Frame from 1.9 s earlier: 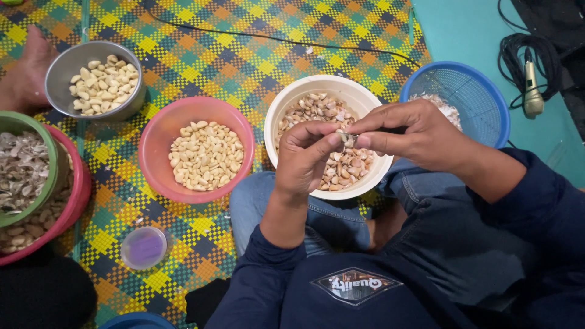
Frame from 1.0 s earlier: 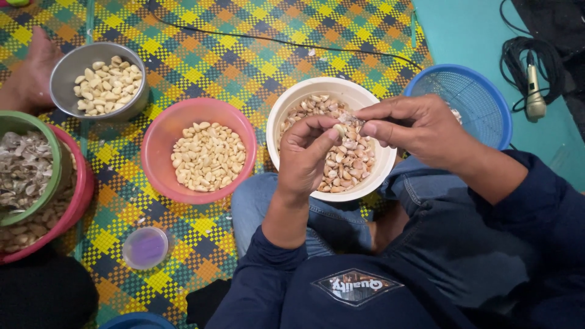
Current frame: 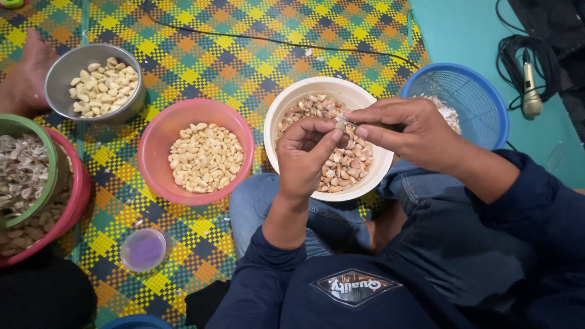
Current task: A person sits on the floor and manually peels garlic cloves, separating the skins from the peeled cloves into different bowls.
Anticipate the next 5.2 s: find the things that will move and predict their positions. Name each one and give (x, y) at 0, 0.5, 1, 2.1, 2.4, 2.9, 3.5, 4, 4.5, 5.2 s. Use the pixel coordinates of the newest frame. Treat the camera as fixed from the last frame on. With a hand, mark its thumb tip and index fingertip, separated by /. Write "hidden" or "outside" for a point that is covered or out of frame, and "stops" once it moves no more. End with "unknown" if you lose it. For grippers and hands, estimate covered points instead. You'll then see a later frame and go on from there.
small knife with yellow-green and red handle: (388, 127) (391, 121) (387, 133) (385, 132) (386, 131) (387, 131) (389, 120) (416, 84) (455, 97) (491, 109)
garlic clove: (340, 128) (341, 128) (346, 130) (346, 132) (347, 131) (346, 131) (350, 128) (281, 131) hidden hidden
left hand: (337, 134)/(330, 129) (343, 134)/(334, 131) (349, 136)/(340, 133) (346, 137)/(339, 137) (346, 131)/(344, 136) (344, 133)/(339, 138) (351, 132)/(348, 136) (297, 108)/(293, 110) (171, 132)/(171, 125) (175, 127)/(174, 118)
right hand: (358, 131)/(350, 113) (364, 125)/(357, 105) (360, 134)/(347, 119) (358, 140)/(348, 122) (357, 140)/(348, 121) (356, 141)/(348, 123) (361, 129)/(354, 111) (399, 85)/(393, 76) (477, 102)/(486, 114) (484, 112)/(490, 111)

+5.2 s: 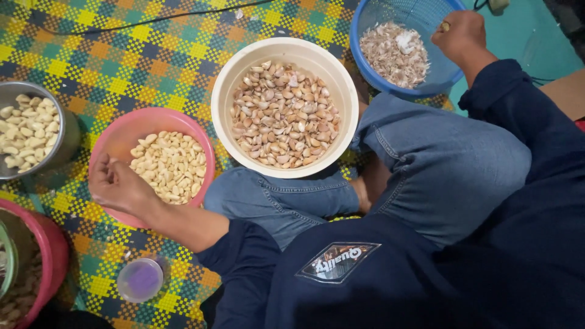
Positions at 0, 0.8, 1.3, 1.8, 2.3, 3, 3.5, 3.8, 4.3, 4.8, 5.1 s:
cream plastic bowl of unpeeled garlic: (284, 108) (284, 108) (284, 108) (284, 108) (284, 108) (286, 104) (285, 106) (284, 106) (285, 100) (253, 79) (261, 78)
left hand: (111, 164)/(107, 154) (196, 202)/(188, 193) (218, 233)/(207, 224) (216, 235)/(205, 227) (245, 168)/(240, 160) (289, 153)/(283, 153) (286, 154)/(280, 152) (290, 155)/(282, 151) (307, 166)/(304, 159) (283, 132)/(275, 128) (288, 137)/(282, 132)
right hand: (439, 31)/(445, 29) (434, 37)/(430, 26) (416, 40)/(416, 37) (340, 78)/(345, 62) (280, 100)/(280, 99) (273, 119)/(272, 113) (314, 96)/(316, 89) (299, 105)/(298, 100) (347, 86)/(348, 79) (313, 35)/(313, 33) (321, 54)/(323, 56)

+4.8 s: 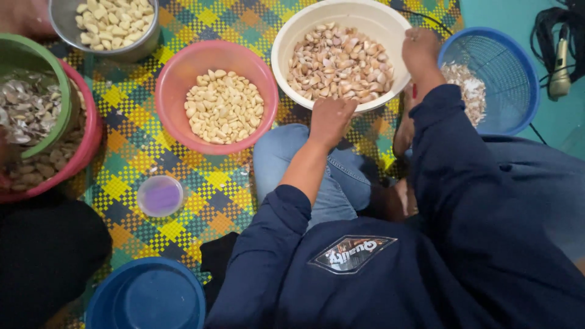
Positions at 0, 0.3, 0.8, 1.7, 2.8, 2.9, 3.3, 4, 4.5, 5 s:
cream plastic bowl of unpeeled garlic: (343, 55) (346, 59) (345, 69) (348, 77) (332, 81) (331, 83) (326, 83) (326, 90) (319, 98) (319, 98)
blue colander of garlic skins: (484, 84) (484, 84) (484, 84) (484, 84) (469, 44) (467, 46) (465, 66) (468, 79) stops
small knife with yellow-green and red handle: hidden hidden hidden (409, 103) hidden hidden hidden (367, 91) (341, 110) (349, 101)
left hand: (356, 113)/(351, 106) (353, 122)/(351, 115) (348, 138)/(348, 129) (351, 151)/(349, 134) (347, 149)/(341, 139) (347, 148)/(341, 139) (339, 145)/(337, 137) (345, 143)/(332, 143) (289, 110)/(275, 99) (300, 97)/(277, 89)
right hand: (411, 38)/(410, 36) (405, 60)/(405, 63) (385, 93)/(389, 85) (395, 69)/(385, 53) (433, 82)/(449, 61) (434, 86)/(444, 71) (443, 117)/(448, 110) (362, 60)/(350, 56) (337, 80)/(330, 83) (351, 71)/(343, 72)

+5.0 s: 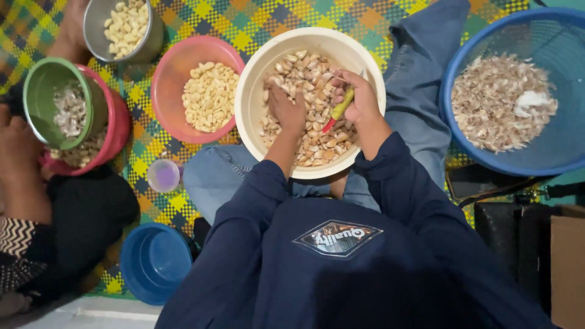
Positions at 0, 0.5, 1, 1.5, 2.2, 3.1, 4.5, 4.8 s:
small knife with yellow-green and red handle: (342, 106) (350, 99) (351, 96) (341, 95) (342, 96) (339, 98) (326, 132) (322, 137)
left hand: (301, 90)/(274, 82) (354, 121)/(352, 96) (331, 141)/(336, 128) (268, 116)/(271, 106) (282, 112)/(281, 110) (301, 83)/(298, 78) (291, 109)/(294, 101) (298, 104)/(298, 101)
right hand: (346, 69)/(339, 69) (366, 61)/(348, 59) (361, 65)/(350, 58) (348, 70)/(343, 61) (349, 69)/(342, 61) (346, 68)/(339, 61) (313, 100)/(307, 97) (306, 116)/(307, 104)

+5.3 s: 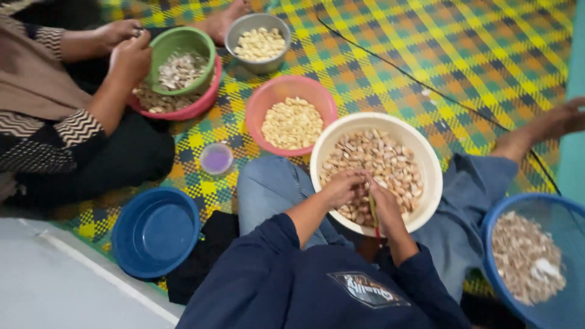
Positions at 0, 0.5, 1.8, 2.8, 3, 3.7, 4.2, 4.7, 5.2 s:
small knife with yellow-green and red handle: (374, 210) (376, 215) (378, 229) hidden hidden hidden hidden hidden hidden
left hand: (364, 178)/(367, 172) (367, 182)/(372, 174) (361, 179)/(364, 172) (362, 182)/(364, 178) (360, 182)/(362, 180) (351, 188)/(353, 185) (355, 188)/(357, 183) stops
right hand: (372, 185)/(367, 177) (373, 191)/(374, 179) (370, 193)/(368, 177) (370, 195)/(369, 181) (369, 195)/(366, 185) (371, 200)/(369, 188) (364, 203)/(364, 186) stops

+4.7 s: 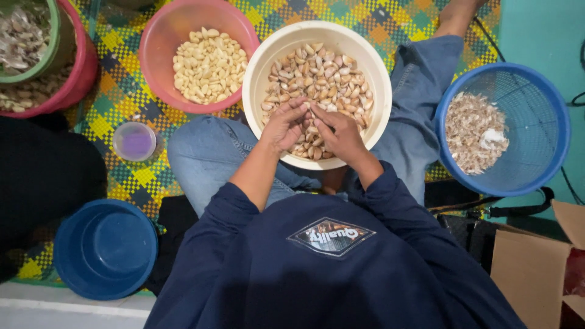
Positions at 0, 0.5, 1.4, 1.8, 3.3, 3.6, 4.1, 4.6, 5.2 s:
garlic clove: (307, 106) (311, 107) (313, 108) (313, 105) (315, 107) (315, 107) (314, 104) (316, 103) (317, 97)
left hand: (304, 108)/(304, 100) (306, 108)/(306, 101) (306, 101)/(308, 95) (307, 100)/(308, 94) (309, 101)/(309, 95) (309, 102)/(309, 95) (310, 102)/(311, 95) (314, 103)/(315, 96) (311, 95)/(313, 88)
right hand: (316, 123)/(311, 106) (316, 125)/(311, 107) (317, 119)/(314, 105) (318, 116)/(316, 103) (320, 112)/(317, 97) (319, 112)/(317, 101) (322, 110)/(318, 101) (323, 108)/(320, 99) (323, 103)/(319, 92)

